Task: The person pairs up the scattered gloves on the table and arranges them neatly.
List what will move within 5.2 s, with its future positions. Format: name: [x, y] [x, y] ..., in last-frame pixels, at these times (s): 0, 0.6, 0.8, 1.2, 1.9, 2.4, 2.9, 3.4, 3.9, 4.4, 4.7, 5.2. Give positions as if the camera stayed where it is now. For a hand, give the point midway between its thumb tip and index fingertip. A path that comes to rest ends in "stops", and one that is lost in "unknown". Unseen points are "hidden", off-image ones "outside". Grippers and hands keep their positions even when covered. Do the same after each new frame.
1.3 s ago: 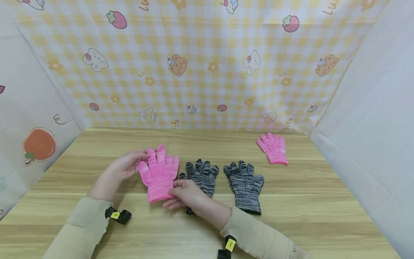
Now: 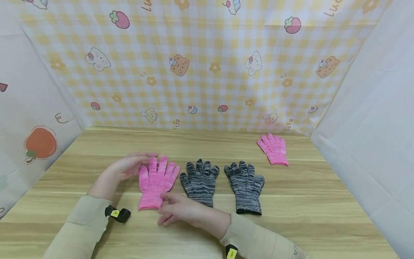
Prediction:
left hand: [150, 158] [149, 157] [149, 156] [147, 154] [158, 143] [184, 133] [210, 130] [225, 131] [240, 134] [251, 139] [256, 142] [260, 145]
right hand: [156, 204] [157, 206] [156, 207] [159, 204] [187, 179] [219, 153] [252, 136] [278, 132] [288, 136] [293, 141] stops

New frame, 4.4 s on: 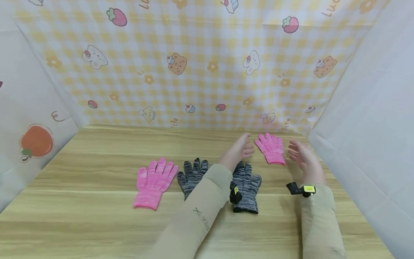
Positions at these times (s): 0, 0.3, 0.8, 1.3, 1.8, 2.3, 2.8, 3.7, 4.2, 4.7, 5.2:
pink knit glove: [272, 149] [272, 149] [272, 149] [269, 149] [267, 149] [267, 148] [268, 150] [271, 148] [268, 145] [267, 145] [257, 148]
left hand: [248, 138] [254, 141] [258, 144] [262, 147] [262, 150] [264, 152] [266, 154] [264, 148] [259, 141] [258, 140] [251, 142]
right hand: [290, 140] [290, 141] [288, 142] [288, 144] [287, 147] [281, 149] [278, 148] [278, 145] [277, 139] [274, 136] [265, 139]

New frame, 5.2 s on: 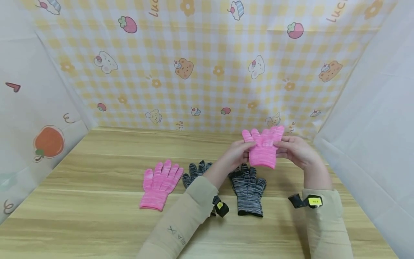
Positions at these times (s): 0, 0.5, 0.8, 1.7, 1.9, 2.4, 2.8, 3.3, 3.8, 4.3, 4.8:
pink knit glove: [263, 147] [256, 149] [248, 153] [226, 156] [221, 157] [205, 159] [190, 162] [174, 167] [160, 175] [158, 180] [158, 182]
left hand: [256, 144] [248, 146] [242, 148] [222, 152] [217, 154] [198, 154] [182, 155] [166, 154] [151, 159] [147, 167] [146, 169]
right hand: [270, 142] [262, 146] [255, 150] [233, 148] [228, 148] [213, 150] [199, 151] [184, 157] [171, 161] [169, 166] [168, 170]

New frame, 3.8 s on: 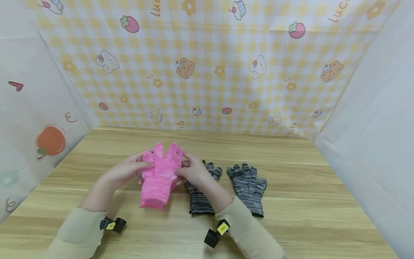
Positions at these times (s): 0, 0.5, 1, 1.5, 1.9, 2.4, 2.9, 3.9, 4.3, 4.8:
pink knit glove: [160, 174] [159, 179] [158, 182] stops
left hand: [152, 159] [148, 166] [147, 168] [144, 170] [143, 169] [143, 168] [146, 170] [146, 172] [147, 171] [154, 166]
right hand: [172, 161] [170, 166] [169, 169] [169, 171] [176, 167] [175, 169] [165, 179] [153, 212] stops

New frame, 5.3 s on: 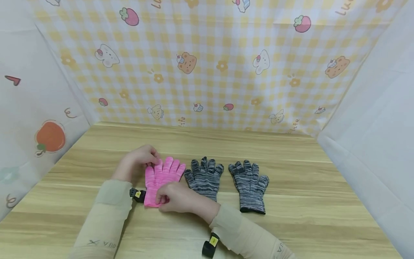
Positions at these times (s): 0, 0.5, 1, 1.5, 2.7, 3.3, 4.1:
left hand: [156, 164] [158, 161] [166, 162] [165, 162] [169, 163] [171, 165] unknown

